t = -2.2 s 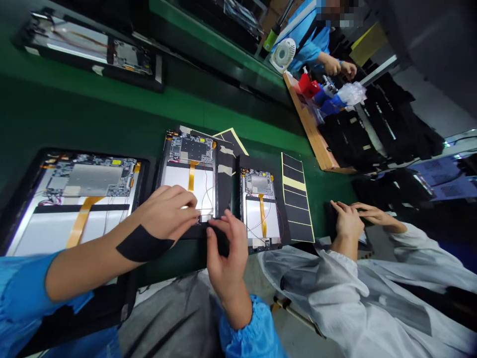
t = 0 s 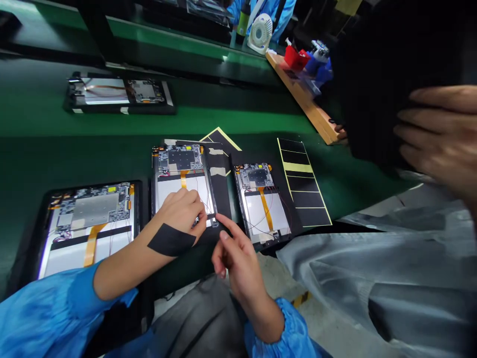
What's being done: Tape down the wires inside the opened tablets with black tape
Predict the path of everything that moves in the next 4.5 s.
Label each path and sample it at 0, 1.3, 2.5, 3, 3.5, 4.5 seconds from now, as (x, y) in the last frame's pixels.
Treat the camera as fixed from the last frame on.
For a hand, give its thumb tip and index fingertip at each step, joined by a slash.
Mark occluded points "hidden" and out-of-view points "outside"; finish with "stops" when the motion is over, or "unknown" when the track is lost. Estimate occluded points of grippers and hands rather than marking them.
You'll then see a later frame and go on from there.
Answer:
left hand: (202, 212)/(199, 221) (201, 215)/(201, 220) (201, 212)/(201, 220) (201, 212)/(198, 215) (183, 216)/(205, 220) (215, 191)/(213, 194)

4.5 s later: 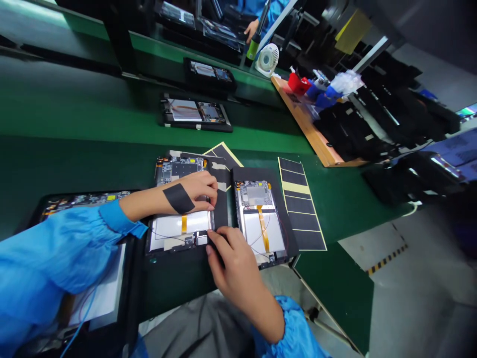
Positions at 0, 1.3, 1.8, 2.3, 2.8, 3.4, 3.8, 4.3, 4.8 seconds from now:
small black tape strip: hidden hidden hidden (194, 215) (222, 198) (211, 209) (211, 209) stops
right hand: (211, 247)/(205, 233) (188, 206)/(189, 206) (191, 206)/(195, 208) (204, 209)/(204, 217) (222, 216)/(233, 186) (209, 242)/(212, 212) (209, 242)/(219, 210) (214, 234)/(216, 209) (211, 208)/(213, 209)

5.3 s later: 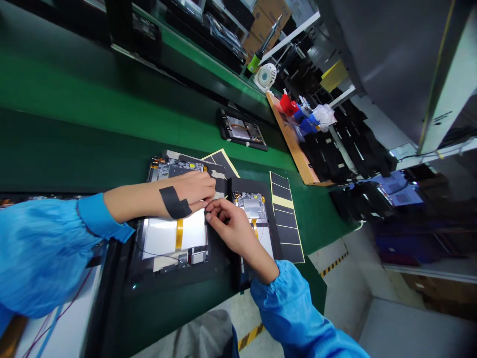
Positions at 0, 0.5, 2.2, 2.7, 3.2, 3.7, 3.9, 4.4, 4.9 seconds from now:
opened tablet on black foam tray with tape patches: (179, 219) (179, 219) hidden hidden (173, 50) stops
opened tablet on black foam tray with grey strips: (243, 130) (243, 130) (243, 130) (249, 143) (262, 133) (194, 217) (193, 222) (189, 219) (189, 219)
right hand: (207, 216)/(206, 212) (190, 257)/(197, 225) (282, 175)/(282, 163) (273, 140)/(275, 141) (285, 130)/(290, 126) (202, 183)/(186, 162) (186, 189)/(169, 170) unknown

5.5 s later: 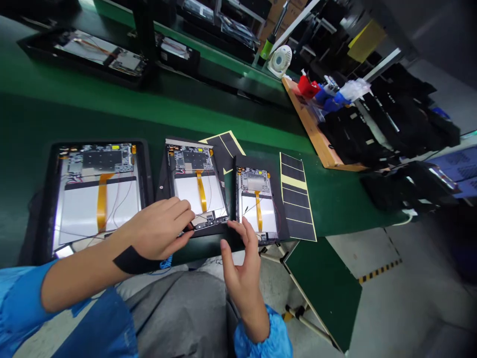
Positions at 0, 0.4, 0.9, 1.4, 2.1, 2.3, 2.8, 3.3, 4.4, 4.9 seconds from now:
small black tape strip: (225, 221) (228, 214) (237, 213) (218, 219) (219, 218) (219, 222) (224, 216) (225, 210) (224, 208) hidden
right hand: (227, 244)/(242, 219) (233, 225)/(250, 198) (242, 212)/(253, 180) (222, 218)/(211, 190) (225, 222)/(220, 203) (223, 235)/(220, 215) (236, 220)/(227, 218) (230, 214)/(224, 215) (212, 233)/(222, 212) (212, 236)/(225, 215)

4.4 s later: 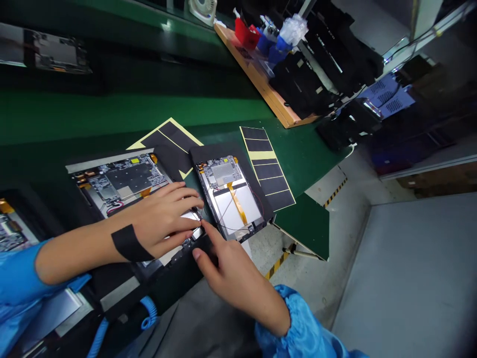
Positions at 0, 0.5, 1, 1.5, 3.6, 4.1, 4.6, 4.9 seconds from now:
small black tape strip: hidden hidden hidden hidden (131, 222) (127, 222) (186, 204) (181, 193)
left hand: (187, 226)/(199, 228) (189, 206)/(200, 206) (181, 187)/(180, 193) (184, 183)/(184, 193) unknown
right hand: (194, 254)/(199, 220) (196, 256)/(204, 221) (191, 232)/(193, 207) (192, 218)/(187, 205) (129, 210)/(130, 219) (139, 212)/(134, 224) (198, 201)/(190, 212) (191, 195)/(191, 203)

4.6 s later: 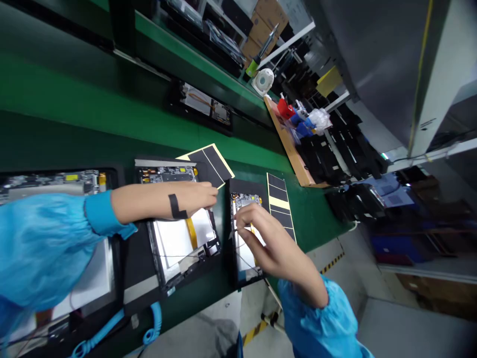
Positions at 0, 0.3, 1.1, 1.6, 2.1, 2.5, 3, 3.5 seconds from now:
small black tape strip: (233, 231) (217, 216) (210, 212) (210, 215) (216, 219) (209, 209) (206, 208) (209, 212)
left hand: (206, 204)/(204, 213) (203, 201)/(203, 211) (197, 196)/(199, 206) (197, 208)/(204, 220) (202, 201)/(200, 211) (202, 197)/(201, 207) (196, 194)/(196, 205) (192, 191)/(193, 204)
right hand: (241, 231)/(236, 238) (224, 221)/(223, 228) (224, 226)/(221, 228) (221, 235)/(218, 235) (223, 216)/(221, 219) (212, 206)/(210, 210) (206, 205)/(202, 205) (207, 244)/(204, 223)

